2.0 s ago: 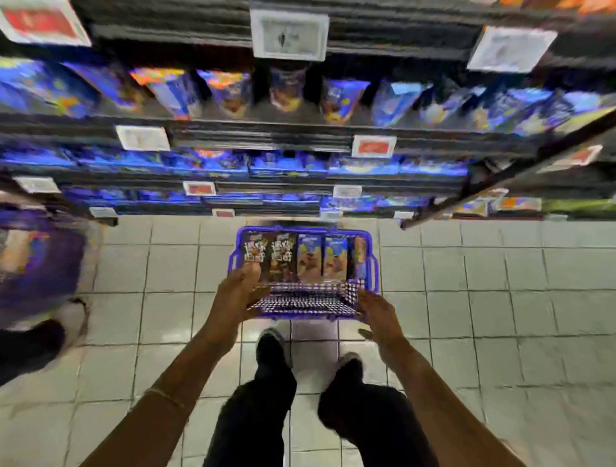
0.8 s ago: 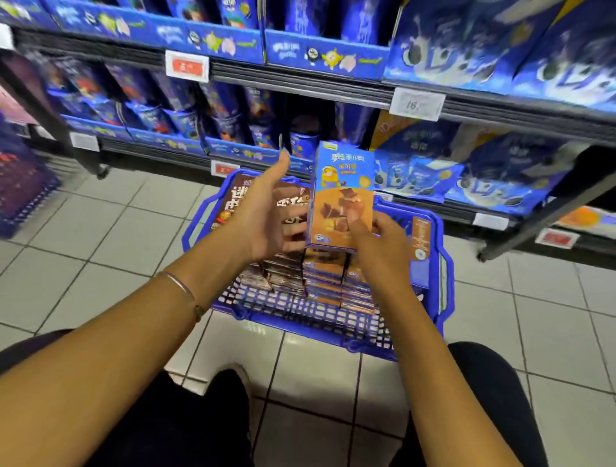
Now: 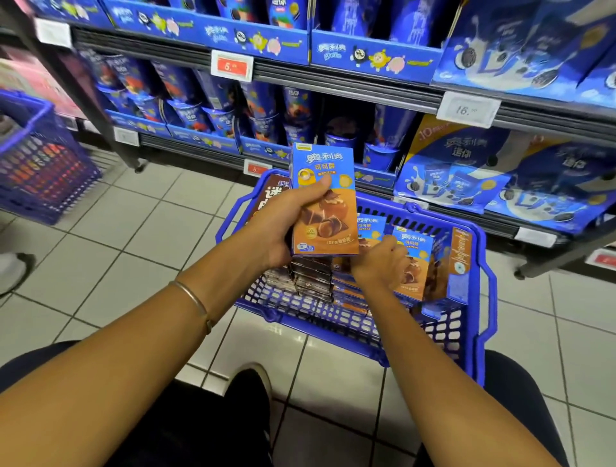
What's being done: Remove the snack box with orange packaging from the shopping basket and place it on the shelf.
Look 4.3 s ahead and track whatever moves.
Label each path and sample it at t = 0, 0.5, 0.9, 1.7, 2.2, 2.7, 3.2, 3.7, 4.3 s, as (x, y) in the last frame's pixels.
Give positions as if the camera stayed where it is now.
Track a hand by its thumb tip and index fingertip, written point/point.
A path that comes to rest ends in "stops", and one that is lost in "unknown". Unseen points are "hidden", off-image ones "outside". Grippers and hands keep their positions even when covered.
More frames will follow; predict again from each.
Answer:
blue and orange snack box: (367, 237) (371, 238) (371, 237) (366, 199) (339, 203) (347, 213) (331, 217) (330, 216) (352, 263)
blue and orange snack box: (411, 263) (411, 263) (411, 263) (407, 259) (404, 256) (399, 242) (378, 199) (365, 205) (368, 205)
left hand: (336, 186)/(340, 199) (289, 159)/(340, 195) (287, 161)/(341, 195) (351, 177)/(355, 187) (315, 177)/(350, 202) (340, 188)/(356, 206) (344, 180)/(333, 194) (320, 165)/(359, 201) (375, 193)/(383, 210)
right hand: (355, 244)/(384, 244) (355, 244)/(381, 233) (355, 244)/(373, 220) (402, 211)/(393, 198) (374, 273)/(398, 254) (375, 257)/(406, 255) (373, 223)/(401, 200) (374, 226)/(362, 211) (394, 219)/(379, 213)

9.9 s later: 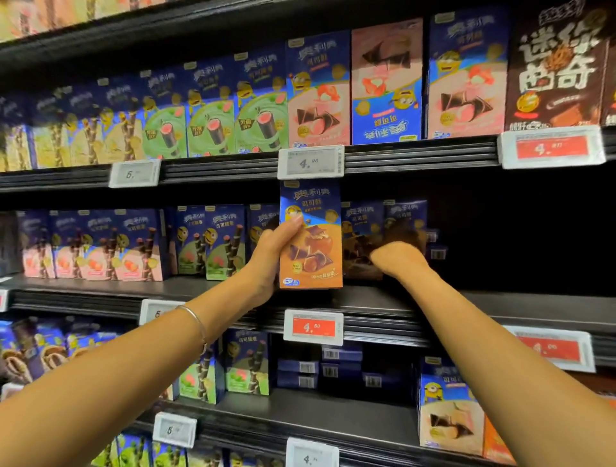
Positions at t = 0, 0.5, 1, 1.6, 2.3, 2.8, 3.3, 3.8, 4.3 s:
blue and orange snack box: hidden hidden (292, 241) (291, 236) (305, 235) (311, 241) (316, 245) (320, 242) (326, 247)
blue and orange snack box: (311, 234) (318, 237) (373, 236) (371, 245) (379, 246) (411, 243) (405, 240) stops
left hand: (302, 223)/(320, 236) (277, 200)/(319, 225) (278, 210)/(266, 233) (276, 207)/(271, 231) (289, 208)/(279, 228) (295, 207)/(288, 232) (299, 211)/(296, 232) (303, 207)/(290, 229) (310, 212)/(295, 236)
right hand: (372, 250)/(394, 242) (325, 240)/(341, 231) (379, 245)/(392, 240) (388, 261)/(391, 263) (392, 258)/(398, 259) (431, 259)/(434, 263) (423, 260)/(433, 254) (392, 255)/(432, 250) (396, 262)/(435, 255)

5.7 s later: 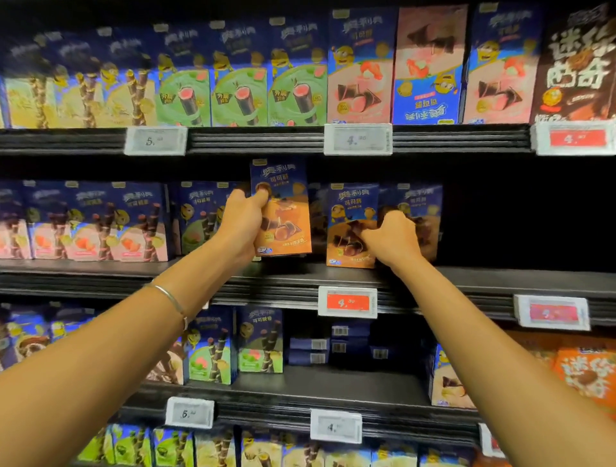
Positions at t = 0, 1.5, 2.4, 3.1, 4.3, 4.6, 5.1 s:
blue and orange snack box: (282, 206) (330, 204) (398, 225) (385, 224) (407, 230) (407, 230) hidden
blue and orange snack box: (351, 226) (372, 218) (372, 218) hidden hidden hidden hidden
left hand: (261, 191)/(259, 198) (312, 192)/(308, 195) (347, 215)/(346, 166) (329, 226)/(339, 172) (388, 250)/(367, 218) outside/(375, 428) outside
right hand: (358, 229)/(373, 229) (350, 206)/(364, 208) (415, 231)/(422, 235) (397, 240)/(407, 236) (491, 237)/(473, 233) (490, 449)/(476, 440) outside

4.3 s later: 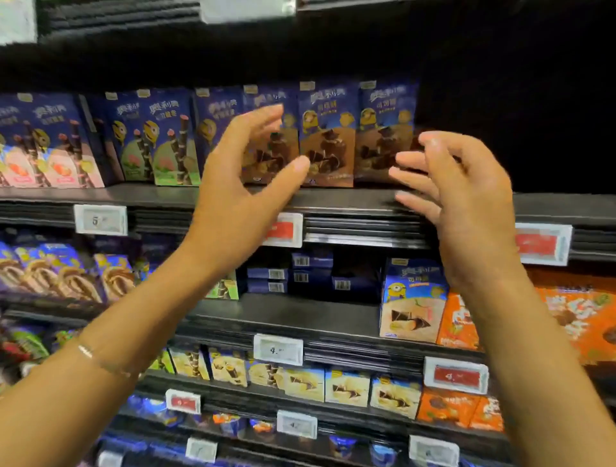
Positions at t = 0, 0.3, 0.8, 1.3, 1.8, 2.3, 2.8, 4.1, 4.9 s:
left hand: (297, 161)/(277, 118) (288, 399)/(282, 358) outside outside outside outside outside outside outside
right hand: (435, 137)/(421, 135) (413, 384)/(403, 374) outside outside outside outside outside outside outside

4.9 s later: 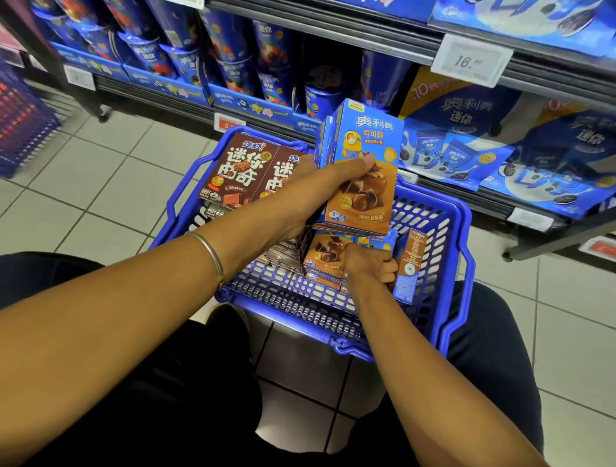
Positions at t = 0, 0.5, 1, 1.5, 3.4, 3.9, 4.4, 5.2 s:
blue and orange snack box: (325, 144) (329, 143) (334, 146) (309, 119) hidden hidden hidden hidden
blue and orange snack box: (364, 168) (371, 167) (377, 170) (351, 140) hidden (332, 143) hidden hidden
blue and orange snack box: (373, 250) (366, 258) (367, 259) (417, 207) hidden (368, 153) (374, 117) hidden
blue and orange snack box: hidden hidden hidden (362, 262) hidden (353, 257) (376, 244) hidden
left hand: (369, 162)/(353, 166) (377, 165)/(352, 163) (382, 167)/(357, 168) (359, 142)/(327, 138) unknown
right hand: (351, 241)/(385, 256) (370, 259)/(368, 252) (372, 251)/(355, 249) (408, 225)/(407, 228) unknown

